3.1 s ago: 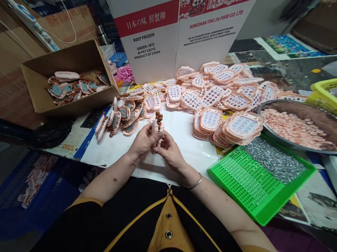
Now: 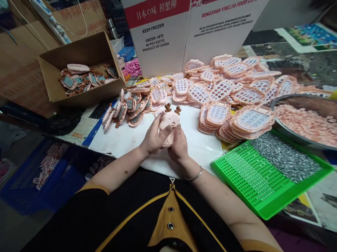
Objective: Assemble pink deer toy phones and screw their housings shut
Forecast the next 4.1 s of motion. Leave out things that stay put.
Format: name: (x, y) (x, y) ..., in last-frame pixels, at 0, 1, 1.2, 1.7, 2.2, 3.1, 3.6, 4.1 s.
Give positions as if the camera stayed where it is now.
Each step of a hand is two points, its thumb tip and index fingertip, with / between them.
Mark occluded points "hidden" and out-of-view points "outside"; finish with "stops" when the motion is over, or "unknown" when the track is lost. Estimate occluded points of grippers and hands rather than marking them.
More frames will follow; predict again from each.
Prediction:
pink deer phone back housing with antlers and circuit board: (169, 127) (92, 103) (141, 111) (154, 127) (155, 129) (158, 130) (162, 126) (158, 131)
pink phone front shell with keypad: hidden hidden hidden (152, 130) (153, 131) (157, 134) (165, 130) (156, 133)
left hand: (168, 125)/(165, 116) (74, 104)/(108, 120) (137, 115)/(146, 130) (139, 107)/(156, 108) (143, 111)/(151, 121) (151, 132)/(153, 124) (164, 129)/(166, 117) (148, 123)/(154, 122)
right hand: (179, 122)/(167, 123) (169, 128)/(166, 127) (172, 128)/(166, 126) (165, 129)/(160, 141) (158, 138)/(157, 128) (163, 137)/(161, 125) (171, 123)/(165, 125) (170, 127)/(160, 133)

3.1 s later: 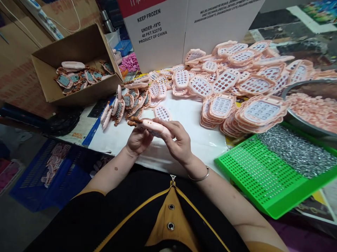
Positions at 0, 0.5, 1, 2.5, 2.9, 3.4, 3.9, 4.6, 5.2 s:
pink deer phone back housing with antlers and circuit board: (156, 128) (161, 124) (157, 128) (205, 165) (221, 177) (221, 173) (216, 176) (209, 177) (207, 177)
pink phone front shell with keypad: (155, 132) (164, 128) (155, 131) hidden hidden hidden hidden hidden hidden
left hand: (149, 130)/(151, 121) (161, 127)/(164, 113) (145, 120)/(152, 119) (212, 165)/(217, 162) (236, 181)/(237, 177) (237, 177)/(238, 173) (229, 180)/(231, 175) (224, 182)/(222, 172) (221, 181)/(221, 174)
right hand: (162, 134)/(159, 122) (170, 119)/(164, 122) (169, 124)/(159, 131) unknown

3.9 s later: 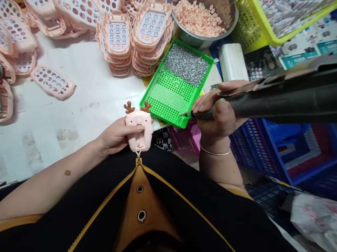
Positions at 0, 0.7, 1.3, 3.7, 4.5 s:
pink deer phone back housing with antlers and circuit board: (139, 130) (136, 134) (135, 135) stops
dark electric screwdriver: (269, 102) (209, 135) (197, 127) hidden (206, 134)
left hand: (147, 128)/(151, 121) (145, 131)/(146, 122) (143, 133)/(145, 124) (143, 135)/(144, 123) (145, 136)/(145, 124)

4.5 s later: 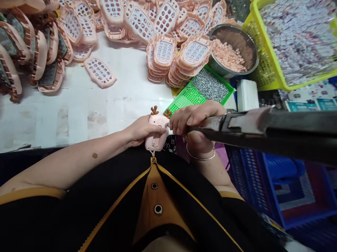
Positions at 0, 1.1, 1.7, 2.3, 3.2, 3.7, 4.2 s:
pink deer phone back housing with antlers and circuit board: (157, 132) (155, 125) (155, 125) (155, 126) (153, 130) stops
dark electric screwdriver: (258, 128) (305, 127) (304, 127) (299, 125) (249, 114) (266, 122) hidden
left hand: (169, 133)/(169, 124) (163, 127)/(164, 123) (162, 127)/(164, 122) (162, 127)/(163, 121) (165, 129)/(163, 122) unknown
right hand: (183, 136)/(184, 125) (252, 119)/(246, 115) (251, 119)/(250, 112) (244, 117)/(245, 112) (191, 118)/(196, 96) unknown

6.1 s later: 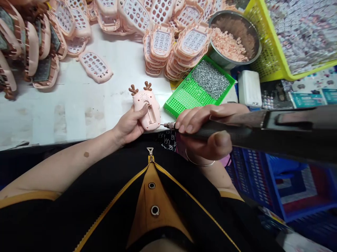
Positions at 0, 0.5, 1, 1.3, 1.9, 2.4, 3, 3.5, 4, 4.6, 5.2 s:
pink deer phone back housing with antlers and circuit board: (147, 110) (147, 110) (148, 110) (150, 109) (146, 106) (147, 105) (146, 106) (147, 106) (146, 106) (137, 112) (124, 124)
dark electric screwdriver: (261, 131) (248, 124) (264, 128) (274, 135) (310, 116) (307, 113) (244, 129) (225, 124) (225, 114) (287, 141) (287, 141)
left hand: (151, 104)/(151, 99) (152, 104)/(151, 100) (152, 104)/(150, 96) (156, 104)/(151, 94) (147, 99)/(151, 95) (147, 99)/(150, 93) (148, 97)/(144, 91) (149, 98)/(147, 94) (150, 98)/(147, 96) (136, 106)/(143, 102) (120, 143)/(122, 122)
right hand: (213, 138)/(218, 115) (183, 132)/(186, 115) (181, 134)/(182, 119) (195, 141)/(200, 116) (252, 107)/(253, 100) (247, 105)/(248, 99) (201, 134)/(200, 113) (165, 132)/(166, 120) (162, 129)/(166, 116) (217, 129)/(225, 108) (128, 140)/(132, 131)

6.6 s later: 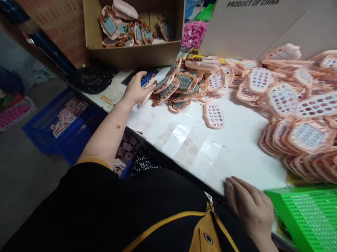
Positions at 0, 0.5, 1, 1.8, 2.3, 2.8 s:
pink deer phone back housing with antlers and circuit board: (148, 93) (144, 96) (184, 104) (212, 144) (208, 138) (206, 137)
left hand: (154, 89)/(146, 74) (151, 89)/(141, 77) (196, 115)/(186, 73) (219, 126)/(233, 139) (210, 123)/(223, 136) (209, 128)/(220, 132)
right hand: (227, 183)/(229, 181) (225, 180)/(229, 180) (230, 168)/(225, 163) (231, 147)/(228, 144) (296, 143)/(280, 140) (310, 143)/(290, 141)

